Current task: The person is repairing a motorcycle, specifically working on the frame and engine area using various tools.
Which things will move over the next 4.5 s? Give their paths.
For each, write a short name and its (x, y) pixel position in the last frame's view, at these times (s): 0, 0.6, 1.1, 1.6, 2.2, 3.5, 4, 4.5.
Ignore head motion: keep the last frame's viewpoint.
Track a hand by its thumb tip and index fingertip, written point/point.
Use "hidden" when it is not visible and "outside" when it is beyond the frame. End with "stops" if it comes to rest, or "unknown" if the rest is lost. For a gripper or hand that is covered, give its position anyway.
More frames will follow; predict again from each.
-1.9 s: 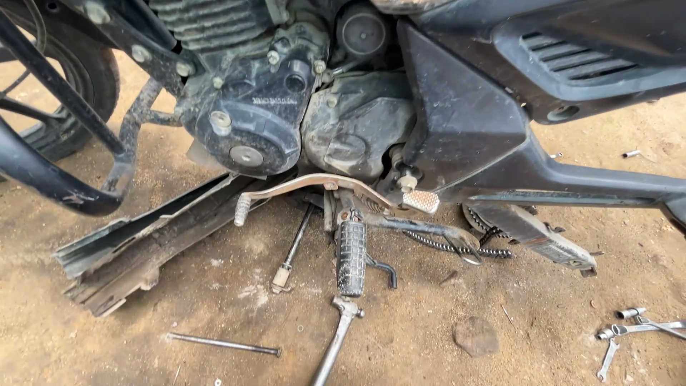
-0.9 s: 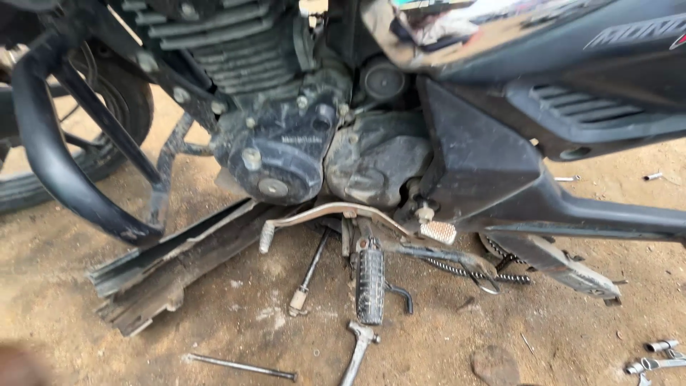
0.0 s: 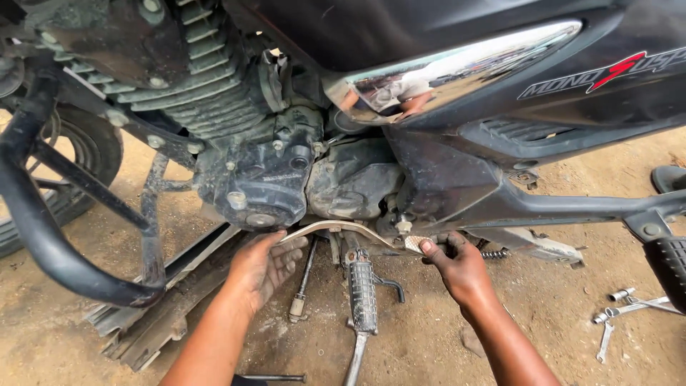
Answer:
left hand: (281, 233)/(287, 233) (280, 235)/(288, 238) (291, 253)/(289, 248) (294, 251)/(296, 251) (290, 245)/(290, 249) (286, 240)/(288, 245) (292, 251)/(292, 251) (295, 247)/(293, 249)
right hand: (423, 245)/(425, 252) (430, 246)/(431, 251) (427, 249)/(428, 248) (432, 244)/(430, 248) (431, 251)/(429, 253) (440, 256)/(439, 259) (436, 254)/(433, 236) (437, 257)/(434, 249)

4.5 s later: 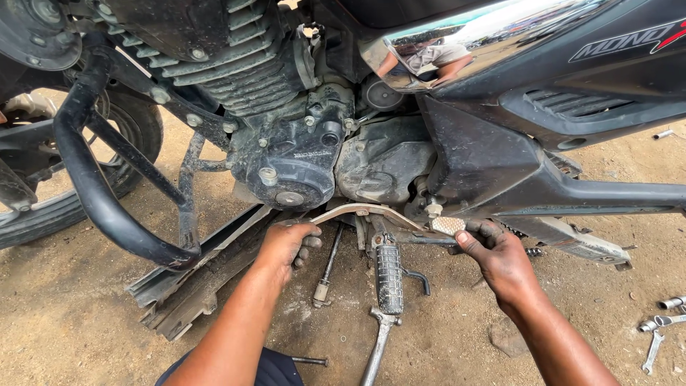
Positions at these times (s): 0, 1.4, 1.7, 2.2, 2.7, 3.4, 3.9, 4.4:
curved metal gear shift lever: (363, 208) (357, 210) (359, 210) (363, 210) (361, 210) (360, 207) (350, 179) (357, 188)
left hand: (316, 229)/(315, 231) (311, 225)/(309, 228) (314, 221)/(310, 225) (317, 216)/(313, 223) (316, 219)/(311, 226) (311, 212)/(310, 215) (283, 186)/(281, 191) (286, 193)/(282, 199)
right hand: (459, 240)/(456, 234) (440, 243)/(458, 225) (433, 241)/(456, 219) (435, 237)/(462, 220) (432, 236)/(450, 222) (445, 228)/(447, 217) (436, 191)/(444, 190) (444, 202)/(439, 204)

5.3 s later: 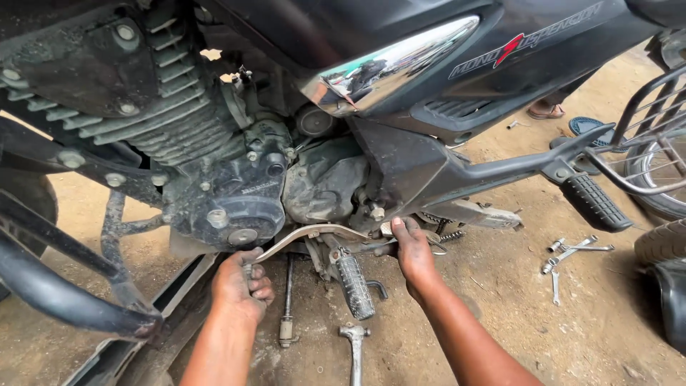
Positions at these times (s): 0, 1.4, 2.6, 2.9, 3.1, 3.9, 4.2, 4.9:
left hand: (259, 252)/(263, 252) (252, 260)/(244, 264) (267, 255)/(262, 255) (266, 256)/(259, 259) (268, 254)/(262, 255) stops
right hand: (401, 219)/(391, 225) (372, 244)/(388, 220) (367, 239)/(390, 222) (366, 237)/(391, 223) (369, 239)/(390, 223) (368, 231)/(392, 212) (370, 230)/(395, 203) (373, 229)/(386, 224)

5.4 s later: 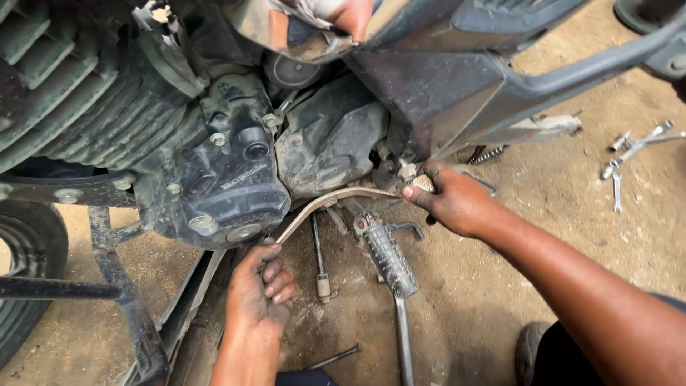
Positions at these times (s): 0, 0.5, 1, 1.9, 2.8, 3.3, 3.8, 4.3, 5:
left hand: (270, 246)/(269, 247) (262, 238)/(256, 251) (285, 245)/(259, 247) (269, 243)/(262, 251) (273, 238)/(269, 248) (273, 229)/(267, 242) (280, 232)/(269, 250) (276, 219)/(268, 242) (272, 215)/(267, 241)
right hand: (402, 191)/(416, 180) (394, 201)/(418, 174) (420, 228)/(440, 170) (447, 219)/(427, 170) (439, 243)/(434, 168) (442, 243)/(438, 167) (439, 234)/(426, 171) (442, 238)/(428, 175) (444, 242)/(426, 181)

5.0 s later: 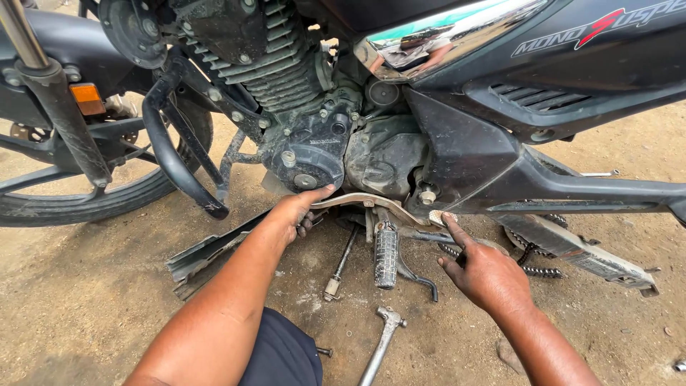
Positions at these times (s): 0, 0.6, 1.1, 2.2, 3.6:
steel hammer with pipe handle: (376, 356) (376, 356) (376, 356) (370, 370) hidden
left hand: (333, 187)/(319, 208) (330, 179)/(321, 208) (323, 172)/(321, 202) (327, 170)/(326, 203) (324, 198)/(318, 211)
right hand: (439, 265)/(446, 212) (439, 266)/(450, 214) (439, 268)/(448, 211) (358, 379)/(385, 377) (368, 334)/(386, 312)

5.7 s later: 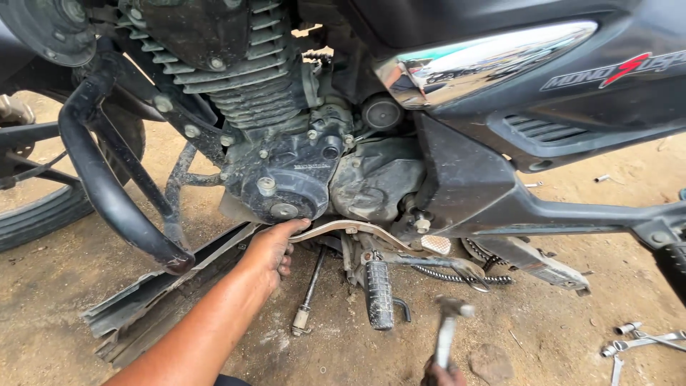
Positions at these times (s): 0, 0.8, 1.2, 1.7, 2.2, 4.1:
steel hammer with pipe handle: (443, 352) (582, 280) (561, 199) (528, 168) (506, 160) hidden
right hand: (440, 361)/(440, 357) outside/(654, 316) (683, 152)/(641, 183) (625, 104)/(599, 140) (598, 113)/(578, 122) outside

